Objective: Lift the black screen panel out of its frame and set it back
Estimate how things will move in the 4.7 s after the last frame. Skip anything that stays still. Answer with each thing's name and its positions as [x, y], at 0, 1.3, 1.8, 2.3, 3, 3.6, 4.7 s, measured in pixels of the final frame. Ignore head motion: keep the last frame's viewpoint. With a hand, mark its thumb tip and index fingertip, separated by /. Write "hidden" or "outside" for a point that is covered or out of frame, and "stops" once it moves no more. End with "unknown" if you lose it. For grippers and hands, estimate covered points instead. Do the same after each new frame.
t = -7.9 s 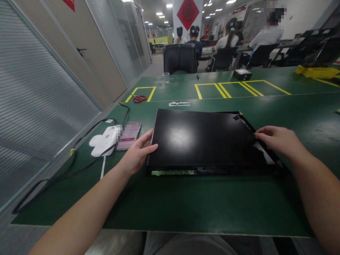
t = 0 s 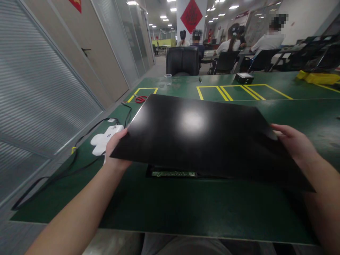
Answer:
left hand: [129, 127]/[134, 127] [153, 138]/[156, 137] [154, 138]/[157, 136] [156, 141]/[157, 139] [160, 141]/[163, 140] [160, 142]/[164, 139] [160, 142]/[161, 133]
right hand: [267, 127]/[252, 129] [272, 125]/[260, 128] [271, 126]/[261, 130] [269, 127]/[263, 131] [262, 130]/[259, 133] [256, 135]/[257, 138] [258, 135]/[257, 139]

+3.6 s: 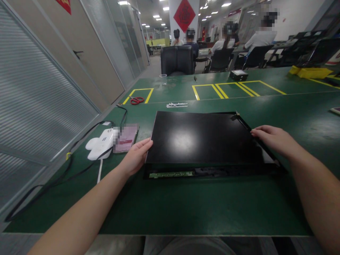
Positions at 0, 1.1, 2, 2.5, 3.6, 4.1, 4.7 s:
left hand: [157, 143]/[161, 139] [157, 143]/[158, 134] [158, 146]/[158, 139] [158, 150]/[159, 143] [155, 150]/[158, 141] [158, 170]/[163, 152] [157, 169]/[163, 155]

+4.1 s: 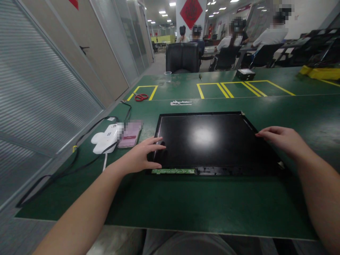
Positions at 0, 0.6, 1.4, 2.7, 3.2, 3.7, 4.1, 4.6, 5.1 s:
left hand: [160, 167]/[166, 149] [159, 165]/[165, 152] [163, 154]/[164, 148] [158, 146]/[158, 134] [155, 145]/[156, 140] [156, 142]/[160, 135] [157, 141]/[157, 132] [162, 142]/[157, 131] [161, 145]/[160, 129]
right hand: [258, 134]/[258, 136] [258, 133]/[259, 136] [257, 135]/[258, 138] [293, 117]/[267, 119] [296, 116]/[265, 117] [254, 136]/[253, 135] [252, 136]/[251, 136] stops

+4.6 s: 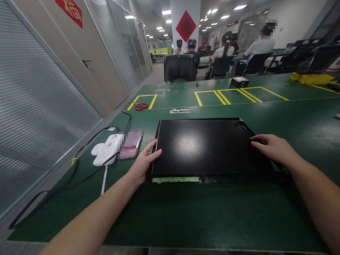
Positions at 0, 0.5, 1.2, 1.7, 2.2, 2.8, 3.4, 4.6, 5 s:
black screen panel: [205, 145] [206, 146] [207, 141] [217, 136] [255, 128] [295, 119] [288, 120] [278, 119] [276, 118]
left hand: [164, 151]/[158, 140] [162, 154]/[160, 138] [162, 153]/[159, 133] [156, 150]/[157, 132] [165, 158]/[161, 144] [162, 158]/[157, 144] stops
right hand: [251, 142]/[250, 141] [251, 141]/[251, 139] [256, 135]/[254, 137] [284, 127]/[269, 127] unknown

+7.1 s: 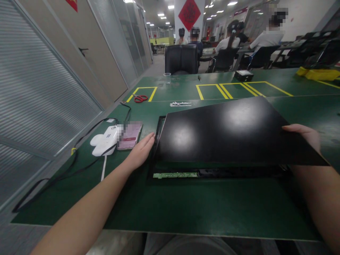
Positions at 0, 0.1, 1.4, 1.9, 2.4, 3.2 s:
black screen panel: [226, 132] hidden hidden [218, 137] stops
left hand: [154, 138]/[154, 133] [156, 141]/[155, 134] [154, 138]/[156, 134] [159, 145]/[157, 136] stops

